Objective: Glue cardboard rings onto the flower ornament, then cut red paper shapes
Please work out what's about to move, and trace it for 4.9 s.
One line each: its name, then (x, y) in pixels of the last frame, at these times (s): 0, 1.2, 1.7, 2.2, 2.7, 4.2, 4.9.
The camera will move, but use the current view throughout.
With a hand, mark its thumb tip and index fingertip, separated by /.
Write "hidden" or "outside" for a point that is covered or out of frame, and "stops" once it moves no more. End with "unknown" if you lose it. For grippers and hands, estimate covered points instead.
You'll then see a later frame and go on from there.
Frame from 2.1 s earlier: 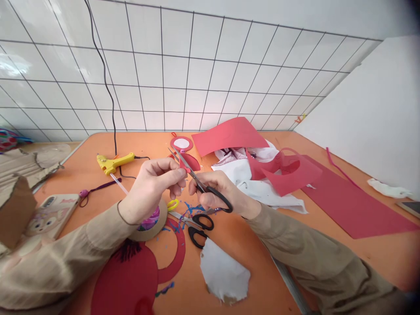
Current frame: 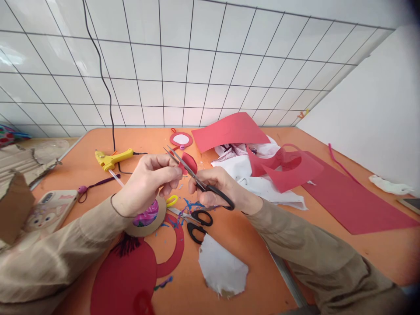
black-handled scissors: (198, 180) (198, 180) (197, 182) (197, 181) (201, 184) (212, 202) (212, 202)
small red paper piece: (186, 164) (184, 165) (181, 167) (173, 169) (177, 160) (193, 179) (197, 173)
left hand: (184, 172)/(175, 180) (179, 169)/(173, 177) (177, 169)/(172, 175) (174, 170)/(169, 174) (180, 161)/(172, 169) (200, 174)/(194, 194) (203, 180)/(196, 183)
right hand: (198, 203)/(194, 195) (195, 203)/(196, 196) (193, 205)/(196, 198) (192, 204)/(194, 196) (202, 197)/(198, 180) (196, 179)/(197, 185) (194, 179)/(203, 186)

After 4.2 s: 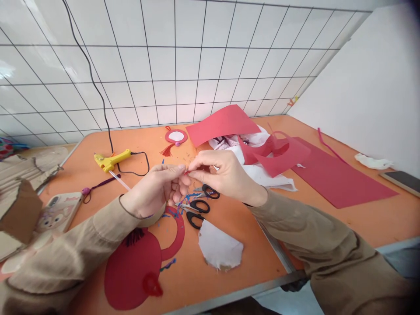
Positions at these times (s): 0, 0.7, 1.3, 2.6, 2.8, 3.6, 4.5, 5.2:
black-handled scissors: (205, 190) (205, 190) (204, 181) (192, 151) (193, 151) (196, 150) (193, 152) (197, 149)
small red paper piece: (186, 171) (189, 165) (178, 159) (185, 167) stops
left hand: (192, 165)/(188, 184) (195, 170)/(189, 174) (183, 162)/(173, 164) (191, 170)/(182, 173) (195, 174)/(186, 178) (193, 169)/(189, 179) (188, 166)/(183, 170) (190, 171)/(185, 176)
right hand: (189, 170)/(190, 176) (187, 170)/(197, 176) (207, 183)/(208, 177) (192, 171)/(188, 154) (189, 173)/(183, 152) (190, 169)/(184, 153) (186, 175)/(182, 157) (186, 172)/(188, 156)

